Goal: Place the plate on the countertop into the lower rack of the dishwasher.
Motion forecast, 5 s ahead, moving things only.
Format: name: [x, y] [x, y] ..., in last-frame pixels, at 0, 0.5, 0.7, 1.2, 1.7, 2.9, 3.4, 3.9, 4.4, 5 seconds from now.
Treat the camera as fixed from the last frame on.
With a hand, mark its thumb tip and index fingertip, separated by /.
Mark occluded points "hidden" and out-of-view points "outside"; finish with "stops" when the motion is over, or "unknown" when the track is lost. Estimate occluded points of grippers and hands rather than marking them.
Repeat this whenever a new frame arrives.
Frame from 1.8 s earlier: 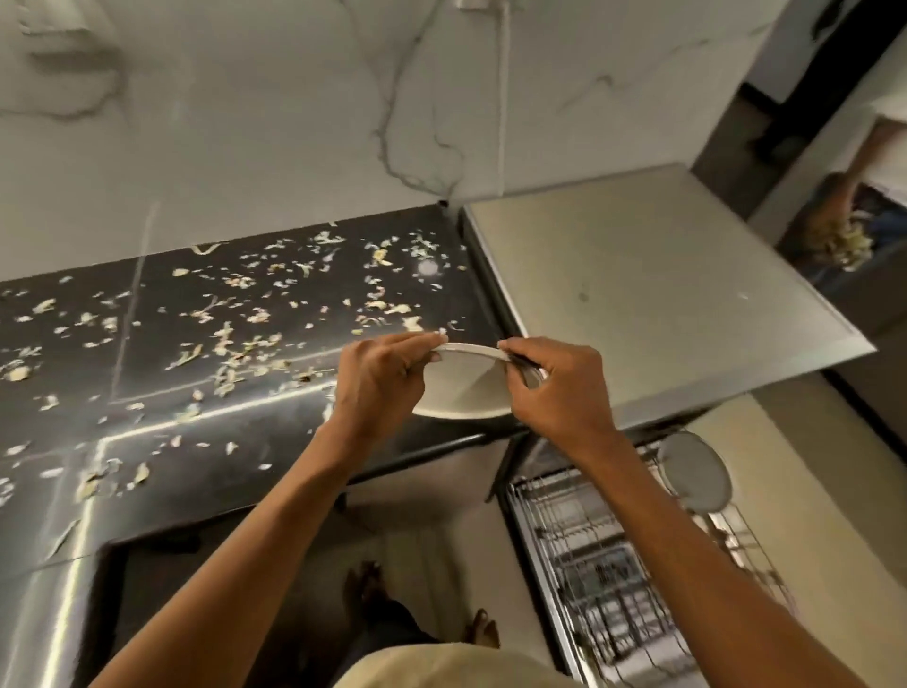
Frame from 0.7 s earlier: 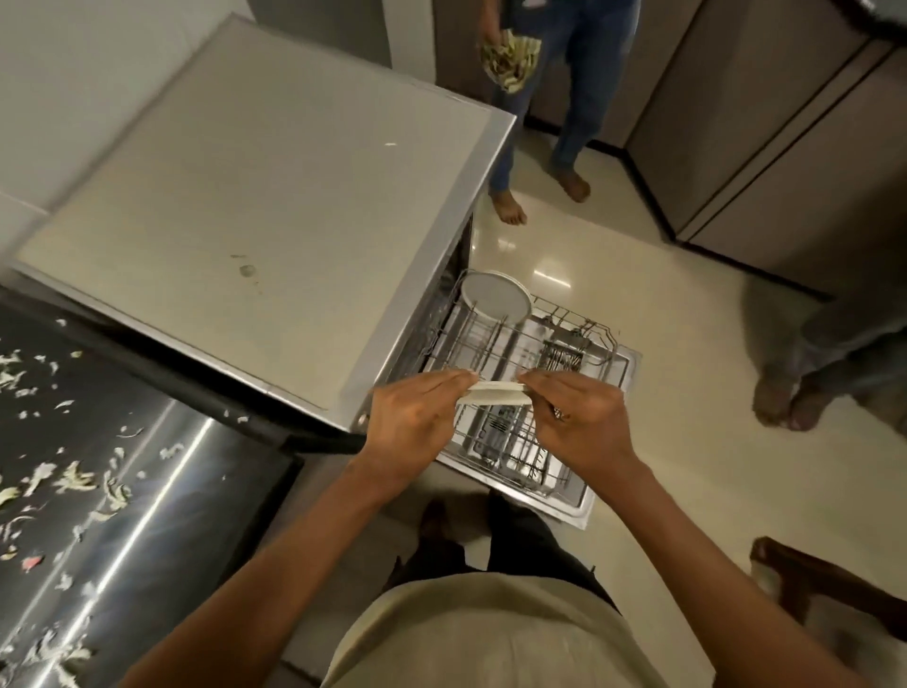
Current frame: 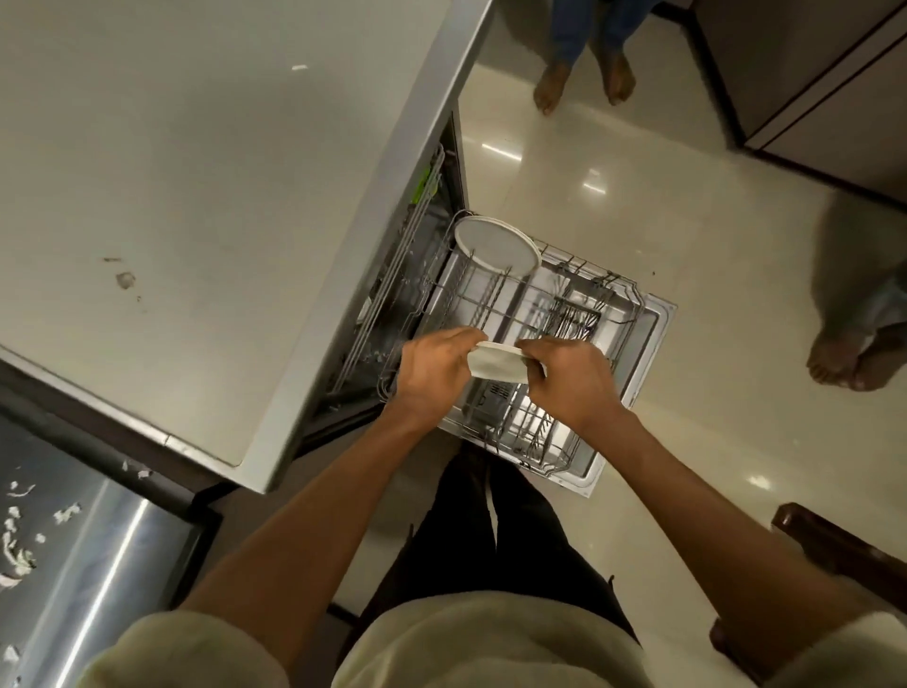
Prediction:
white plate: [497, 362] [496, 291] [495, 279] [489, 274] [484, 270] [488, 255] [489, 245] [485, 262] [487, 257] [492, 256]
left hand: [459, 353]/[480, 336] [469, 294]/[490, 284] [463, 282]/[484, 269] [466, 269]/[483, 260] [463, 260]/[477, 257] [471, 235]/[479, 227] [470, 229]/[477, 218] [468, 251]/[473, 242] [468, 261]/[467, 230] [481, 274]/[478, 230]
right hand: [536, 360]/[524, 355] [524, 316]/[519, 296] [515, 297]/[514, 282] [510, 284]/[505, 280] [506, 280]/[496, 271] [509, 258]/[504, 244] [515, 253]/[506, 234] [513, 266]/[501, 257] [516, 273]/[517, 242] [504, 284]/[503, 240]

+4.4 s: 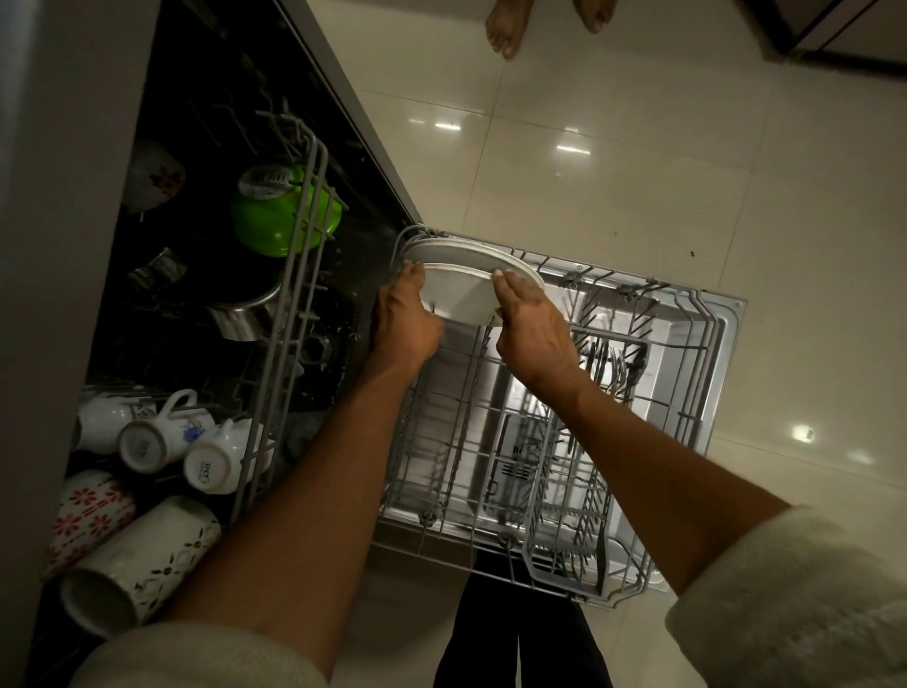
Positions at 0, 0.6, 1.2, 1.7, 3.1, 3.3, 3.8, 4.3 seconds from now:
left hand: [428, 314]/[418, 263] [451, 343]/[431, 268] [439, 521]/[379, 436] outside unknown
right hand: [511, 320]/[502, 268] [496, 356]/[478, 279] [417, 557]/[397, 456] outside unknown

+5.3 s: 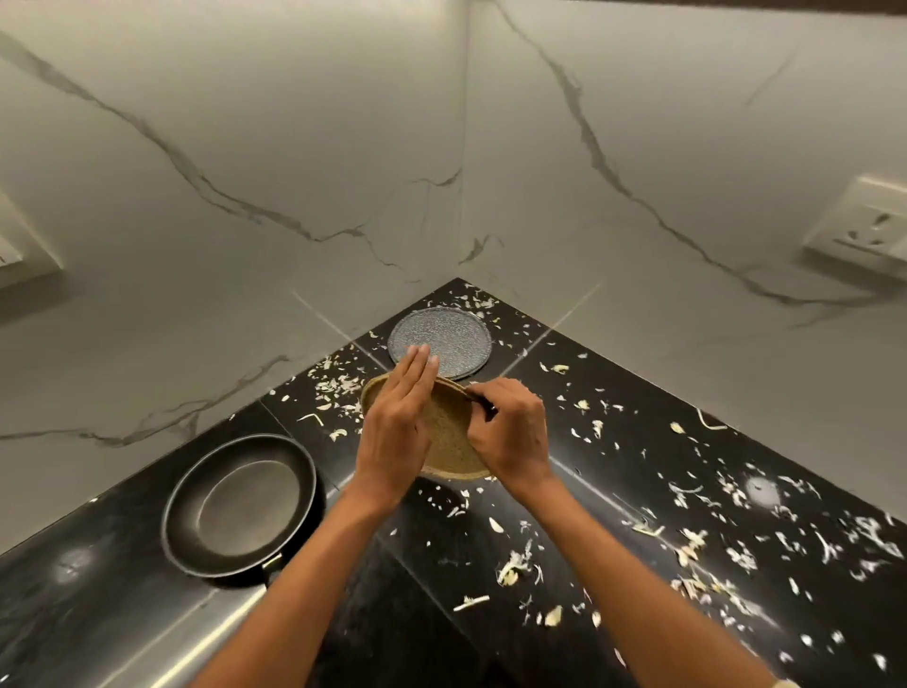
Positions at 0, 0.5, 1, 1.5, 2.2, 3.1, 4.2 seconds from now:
tan speckled plate: [441, 428] [632, 584] outside outside hidden hidden outside
left hand: [409, 406]/[429, 356] [608, 553]/[655, 531] outside outside unknown
right hand: [482, 405]/[467, 392] [708, 583]/[695, 565] outside outside unknown

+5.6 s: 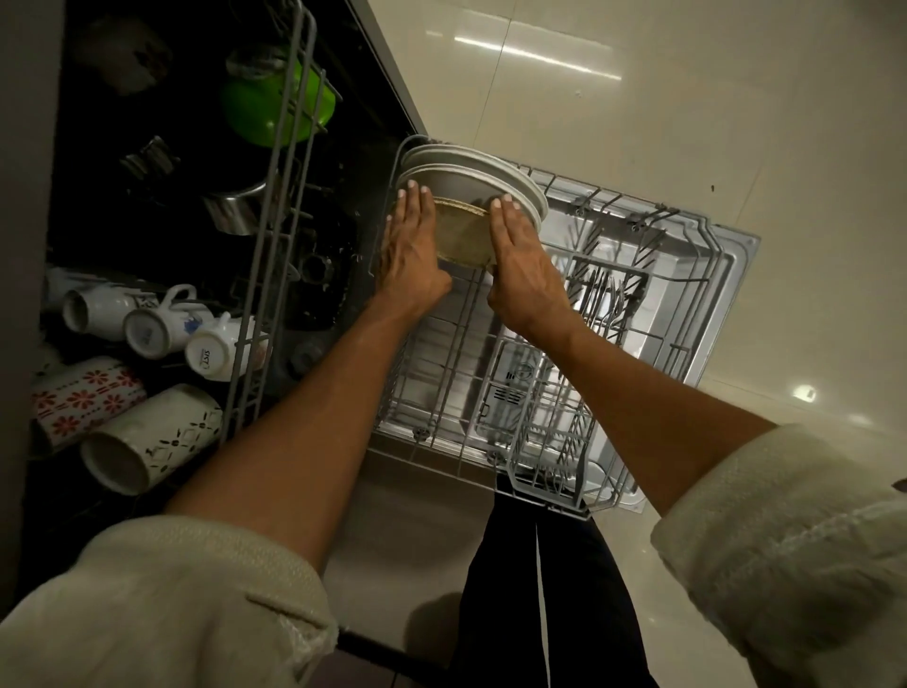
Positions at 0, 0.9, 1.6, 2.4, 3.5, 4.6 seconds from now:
left hand: [432, 273]/[418, 188] [429, 583]/[360, 514] outside outside outside outside
right hand: [504, 276]/[503, 198] [422, 604]/[391, 516] outside outside outside outside

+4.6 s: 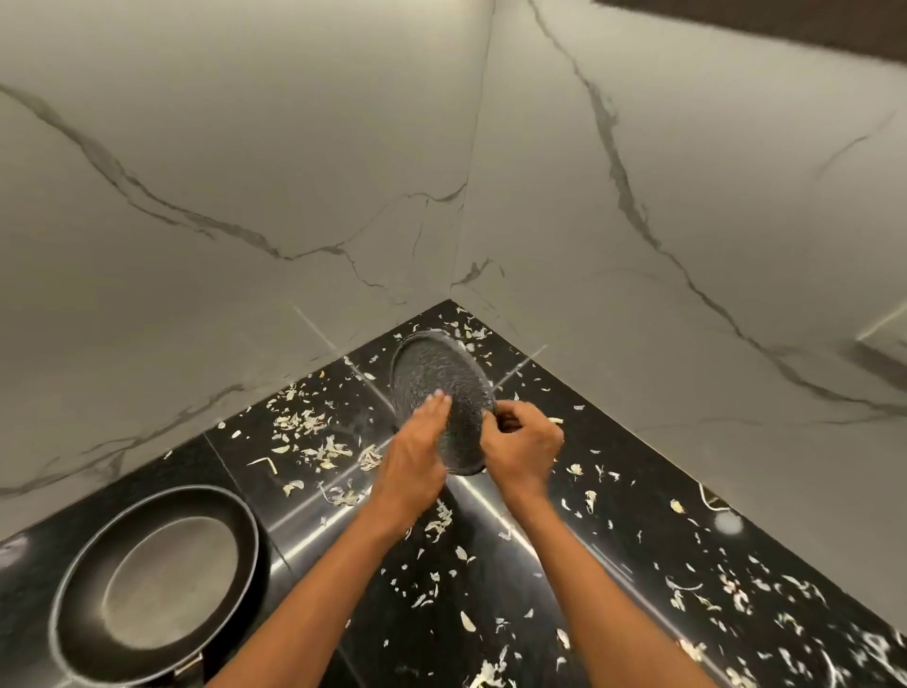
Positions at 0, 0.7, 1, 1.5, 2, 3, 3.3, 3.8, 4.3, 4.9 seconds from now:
blue-grey speckled plate: [442, 397] [576, 573] outside outside hidden hidden hidden outside outside outside
left hand: [422, 444]/[444, 392] [530, 601]/[585, 576] outside outside unknown
right hand: [489, 413]/[486, 411] [667, 655]/[657, 656] outside outside unknown

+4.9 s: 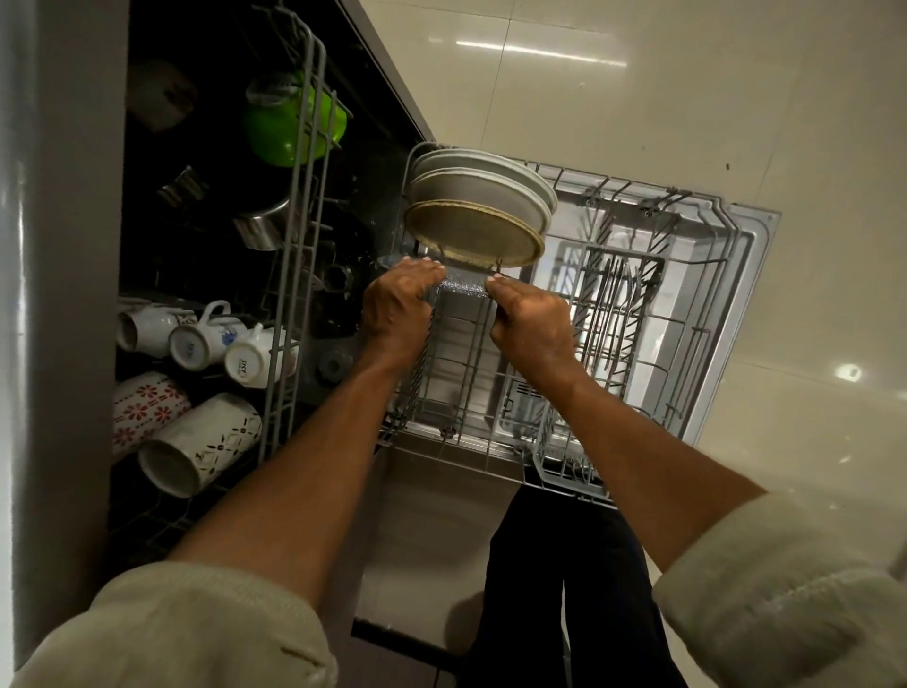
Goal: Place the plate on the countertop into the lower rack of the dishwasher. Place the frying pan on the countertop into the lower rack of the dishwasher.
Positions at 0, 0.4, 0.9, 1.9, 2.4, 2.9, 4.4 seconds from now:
blue-grey speckled plate: [463, 282] [458, 264] [471, 260] [470, 254] [470, 254] [470, 254] hidden
left hand: [404, 301]/[436, 270] [417, 265]/[435, 242] [426, 276]/[429, 216] [439, 314]/[444, 232] [441, 427]/[411, 350] outside outside
right hand: [507, 304]/[492, 282] [500, 276]/[486, 254] [519, 287]/[515, 243] [513, 308]/[511, 242] [469, 444]/[439, 363] outside outside

